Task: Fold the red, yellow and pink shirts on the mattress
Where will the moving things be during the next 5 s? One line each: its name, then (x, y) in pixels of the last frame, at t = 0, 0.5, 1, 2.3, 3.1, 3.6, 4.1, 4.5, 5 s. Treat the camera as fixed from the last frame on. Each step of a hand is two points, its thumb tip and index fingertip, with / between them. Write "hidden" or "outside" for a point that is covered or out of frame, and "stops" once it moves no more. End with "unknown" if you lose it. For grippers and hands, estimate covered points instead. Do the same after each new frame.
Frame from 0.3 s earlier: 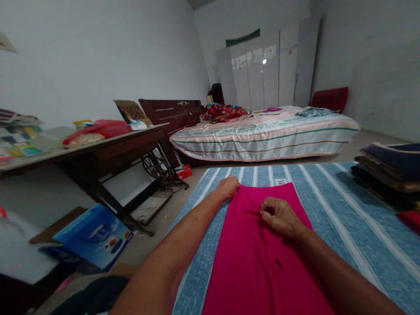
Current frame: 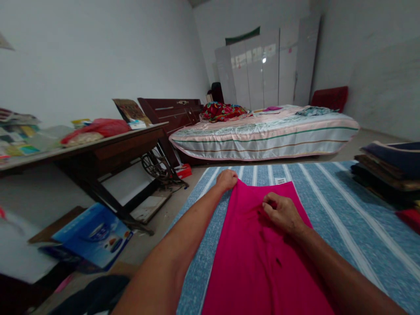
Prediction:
pink shirt: (264, 246) (265, 247) (265, 247) (265, 247) (266, 247) (274, 246) (277, 250) stops
right hand: (266, 206)/(266, 209) (266, 204)/(266, 206) (266, 203)/(265, 206) (266, 203)/(264, 206) (266, 203)/(265, 206) (248, 186)/(248, 187) (240, 187)/(242, 187) (234, 185)/(239, 185) (233, 184)/(237, 183)

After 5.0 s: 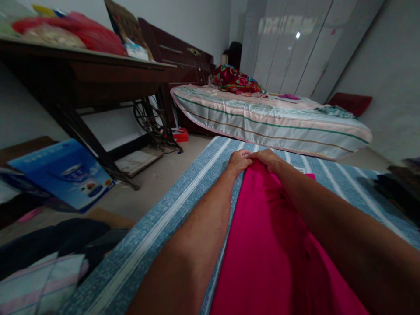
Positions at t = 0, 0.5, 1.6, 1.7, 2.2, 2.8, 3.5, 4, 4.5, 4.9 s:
right hand: (246, 159)/(251, 159) (248, 157)/(252, 157) (257, 157)/(258, 149) (258, 157)/(258, 149) (258, 158)/(261, 148) (253, 160)/(256, 161) (253, 160)/(255, 163) (256, 160)/(259, 162) (258, 159)/(260, 160) (253, 158)/(258, 163)

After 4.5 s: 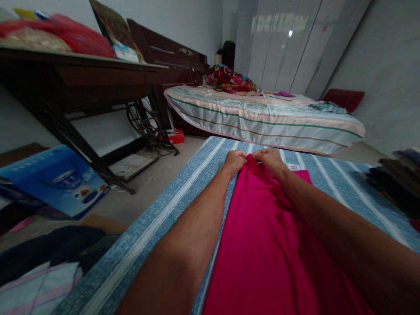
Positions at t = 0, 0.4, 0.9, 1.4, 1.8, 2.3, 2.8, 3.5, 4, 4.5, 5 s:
pink shirt: (276, 230) (277, 230) (277, 230) (278, 230) (276, 230) (271, 230) (274, 227) (271, 224) (272, 225) (270, 225) (268, 223)
right hand: (252, 157)/(254, 159) (247, 157)/(252, 162) (248, 154)/(251, 156) (250, 153)/(250, 149) (250, 155)/(250, 149) (256, 159)/(256, 153) (281, 174)/(278, 174) (293, 204)/(286, 196) (309, 188)/(308, 188) (313, 194)/(311, 191) (307, 192)/(307, 191)

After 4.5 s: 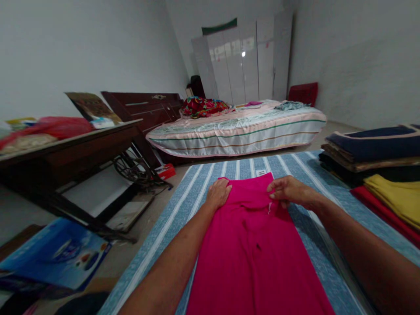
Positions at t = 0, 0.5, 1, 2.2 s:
left hand: (230, 186)/(230, 185) (228, 183)/(228, 184) (255, 227)/(250, 232) (249, 242)/(254, 246)
right hand: (269, 198)/(269, 195) (271, 196)/(271, 195) (266, 207)/(256, 204) (261, 200)/(257, 202)

